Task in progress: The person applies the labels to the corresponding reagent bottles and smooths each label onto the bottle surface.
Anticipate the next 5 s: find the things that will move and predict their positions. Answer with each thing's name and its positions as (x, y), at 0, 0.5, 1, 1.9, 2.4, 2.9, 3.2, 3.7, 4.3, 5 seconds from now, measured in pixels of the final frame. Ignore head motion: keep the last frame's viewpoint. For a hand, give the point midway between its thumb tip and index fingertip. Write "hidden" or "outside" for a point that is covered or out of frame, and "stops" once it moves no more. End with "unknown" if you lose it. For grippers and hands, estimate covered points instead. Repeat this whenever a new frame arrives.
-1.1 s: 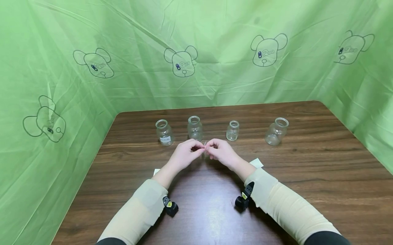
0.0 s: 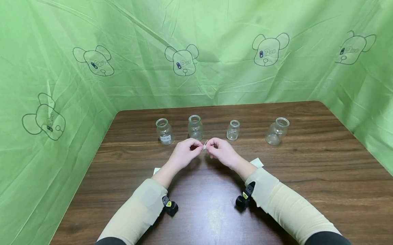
white adhesive label: (204, 146) (203, 146) (201, 147) (195, 146) (192, 145) (191, 145) (191, 145) (192, 143) (197, 142) (203, 144)
label backing paper: hidden (205, 146) (209, 147) (226, 148) (238, 152) (240, 157) stops
left hand: (201, 148) (196, 148) (193, 148) (186, 148) (183, 147) (183, 147) (183, 146) (185, 145) (190, 144) (199, 148)
right hand: (205, 148) (210, 149) (216, 150) (232, 150) (244, 154) (251, 154) (244, 149) (223, 145) (210, 144) (204, 142)

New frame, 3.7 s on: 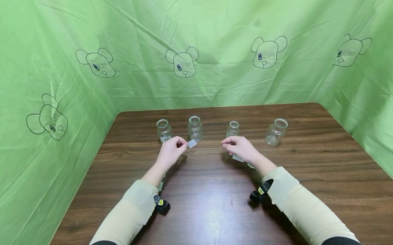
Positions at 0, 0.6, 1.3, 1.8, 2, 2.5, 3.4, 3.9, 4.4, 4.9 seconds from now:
white adhesive label: (192, 144) (197, 142) (203, 145) (203, 146) (203, 145) (201, 147) (199, 142) (198, 141) stops
left hand: (185, 145) (190, 144) (199, 148) (199, 150) (198, 146) (197, 145) (192, 142) (191, 140) stops
right hand: (222, 146) (209, 144) (204, 143) (203, 143) (203, 143) (202, 144) (204, 142) (202, 140) stops

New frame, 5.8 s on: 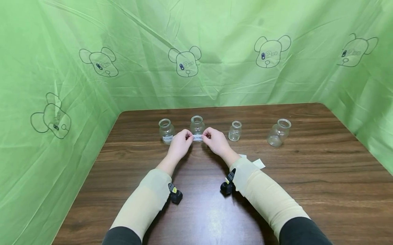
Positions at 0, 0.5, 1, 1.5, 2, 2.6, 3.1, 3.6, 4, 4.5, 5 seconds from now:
left hand: (191, 136) (191, 136) (191, 136) (191, 136) (190, 136) (191, 129) stops
right hand: (202, 137) (202, 137) (202, 136) (202, 136) (203, 136) (202, 128) (199, 129) (201, 128) (201, 127) (199, 132) (200, 131)

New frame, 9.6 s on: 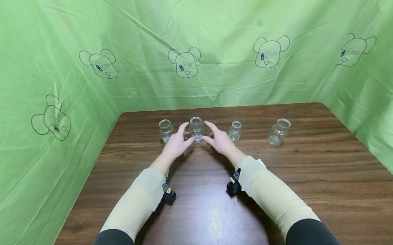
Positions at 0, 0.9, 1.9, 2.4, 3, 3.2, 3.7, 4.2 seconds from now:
left hand: (190, 130) (185, 136) (175, 142) (171, 148) (167, 152) (166, 156) (165, 162) (166, 168)
right hand: (202, 129) (205, 135) (211, 138) (213, 141) (217, 143) (218, 144) (221, 143) (221, 142)

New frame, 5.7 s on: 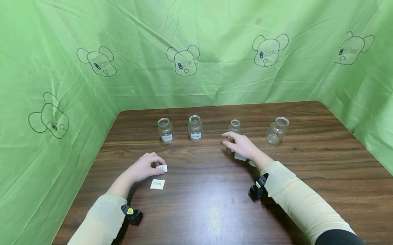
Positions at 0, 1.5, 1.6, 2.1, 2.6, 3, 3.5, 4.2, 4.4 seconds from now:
white label with backing: (161, 168) (186, 150) (189, 148) (198, 144) (207, 144) (209, 145) (210, 144) stops
left hand: (163, 170) (186, 150) (189, 149) (198, 146) (207, 145) (208, 145) (210, 145) stops
right hand: (222, 139) (219, 142) (219, 142) (215, 145) (211, 145) (210, 146) (212, 147) stops

